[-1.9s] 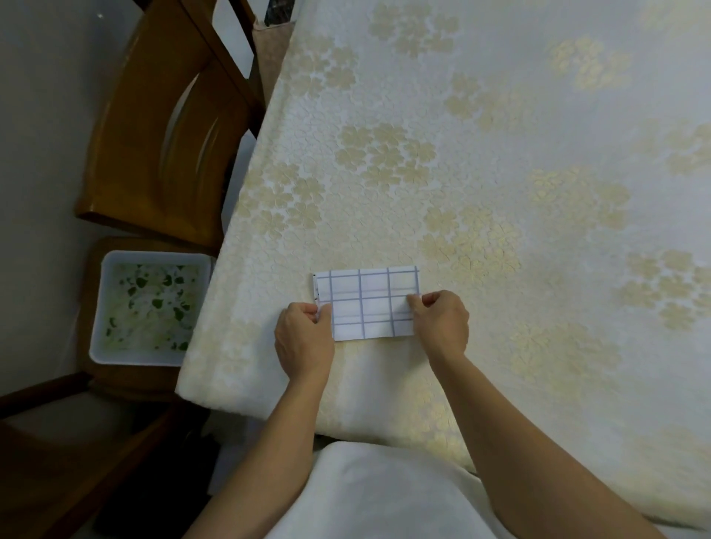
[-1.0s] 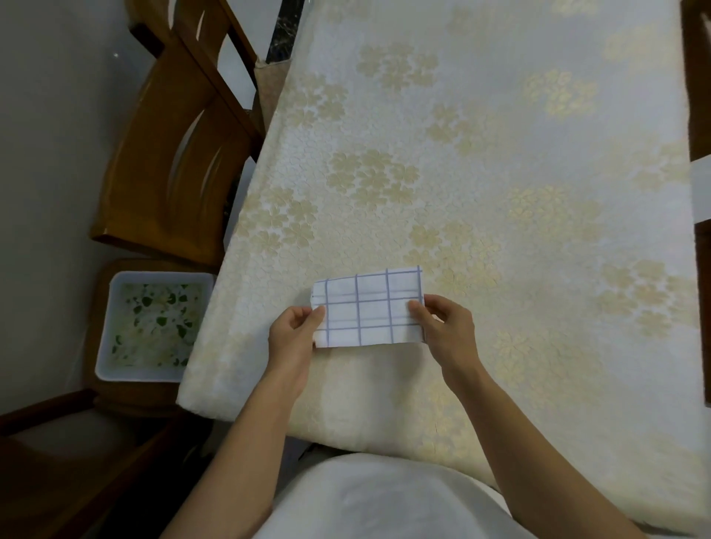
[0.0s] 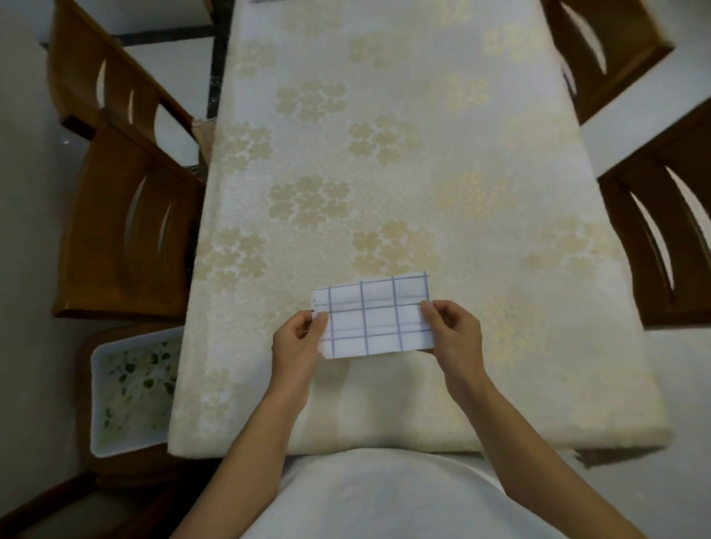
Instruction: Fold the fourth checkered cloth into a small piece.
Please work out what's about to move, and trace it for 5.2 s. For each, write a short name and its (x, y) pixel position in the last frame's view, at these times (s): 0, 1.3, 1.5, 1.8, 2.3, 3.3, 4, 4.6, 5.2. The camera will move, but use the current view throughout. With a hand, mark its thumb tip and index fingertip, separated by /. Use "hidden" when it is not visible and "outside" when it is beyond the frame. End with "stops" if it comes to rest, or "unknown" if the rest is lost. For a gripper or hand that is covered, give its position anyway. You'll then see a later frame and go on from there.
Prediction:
folded white cloth with blue checks: (372, 317) outside outside outside outside outside outside outside outside
left hand: (322, 316)/(330, 323) (622, 491)/(620, 497) outside outside outside outside outside outside outside
right hand: (425, 303)/(418, 315) outside outside outside outside outside outside outside outside

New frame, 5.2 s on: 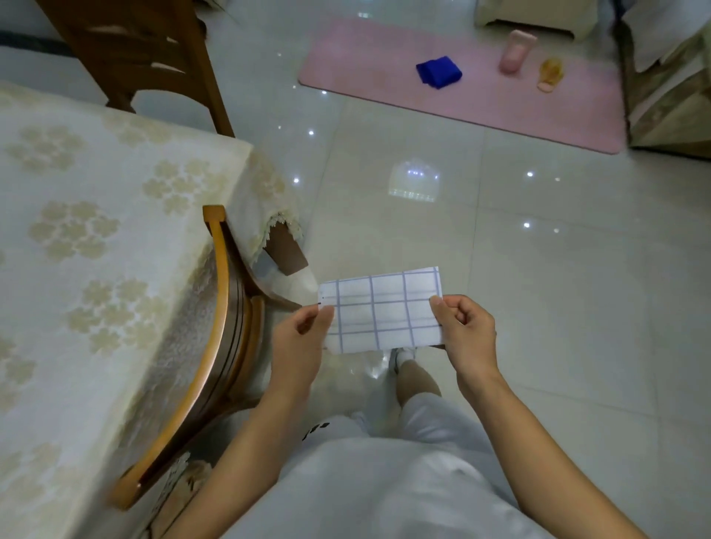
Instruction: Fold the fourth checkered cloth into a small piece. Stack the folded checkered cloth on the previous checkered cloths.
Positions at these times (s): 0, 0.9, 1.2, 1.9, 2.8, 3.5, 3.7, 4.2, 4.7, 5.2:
folded white cloth with blue checks: (382, 311) (392, 77) (346, 25) outside outside outside outside outside outside outside
left hand: (331, 309)/(337, 316) (356, 83)/(365, 94) (314, 31)/(322, 35) outside outside outside outside outside outside outside
right hand: (435, 301)/(429, 310) (427, 63)/(425, 67) (378, 12)/(376, 16) outside outside outside outside outside outside outside

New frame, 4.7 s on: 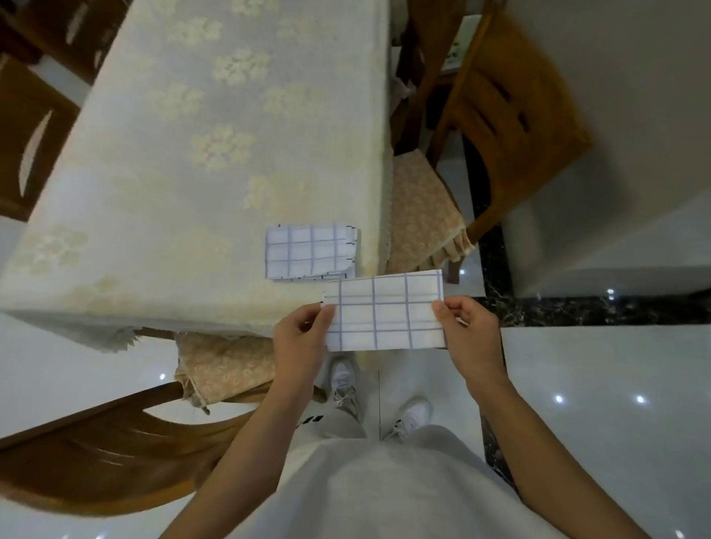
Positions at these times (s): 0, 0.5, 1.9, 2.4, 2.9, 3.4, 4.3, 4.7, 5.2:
folded white cloth with blue checks: (383, 311) (305, 238) (303, 246) (305, 252) (309, 248) stops
left hand: (329, 308)/(336, 308) (256, 227)/(262, 231) (285, 284)/(286, 252) (287, 285)/(291, 264) (284, 293)/(296, 252) (299, 306)/(299, 266) (299, 272)/(295, 247) (295, 256)/(292, 235) (299, 256)/(298, 230)
right hand: (438, 305)/(437, 309) (348, 229)/(350, 241) (330, 288)/(331, 260) (328, 302)/(324, 271) (330, 300)/(325, 271) (333, 308)/(328, 274) (325, 274)/(334, 250) (332, 259)/(334, 232) (339, 266)/(344, 234)

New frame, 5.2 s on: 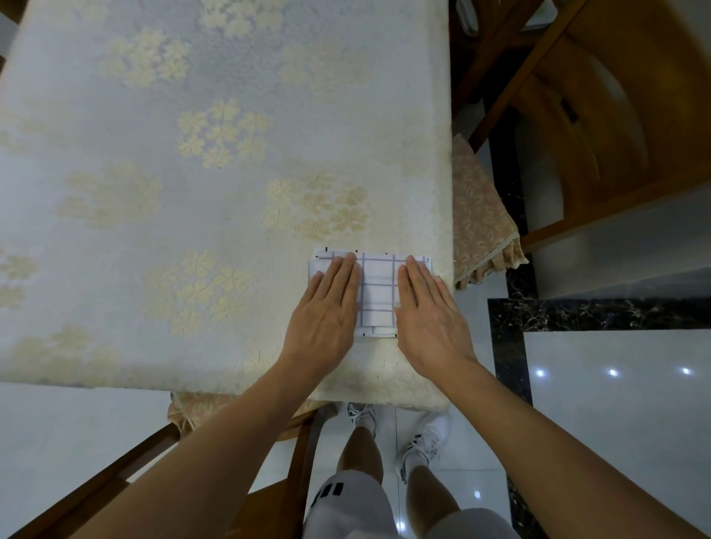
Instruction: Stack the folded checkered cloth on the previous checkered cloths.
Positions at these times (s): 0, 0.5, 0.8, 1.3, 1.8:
left hand: (353, 303)/(349, 265) (350, 353)/(351, 309) (336, 316)/(346, 268) (343, 308)/(344, 260) (351, 299)/(345, 255)
right hand: (403, 312)/(410, 269) (401, 354)/(401, 308) (408, 317)/(409, 279) (409, 315)/(405, 267) (398, 309)/(404, 265)

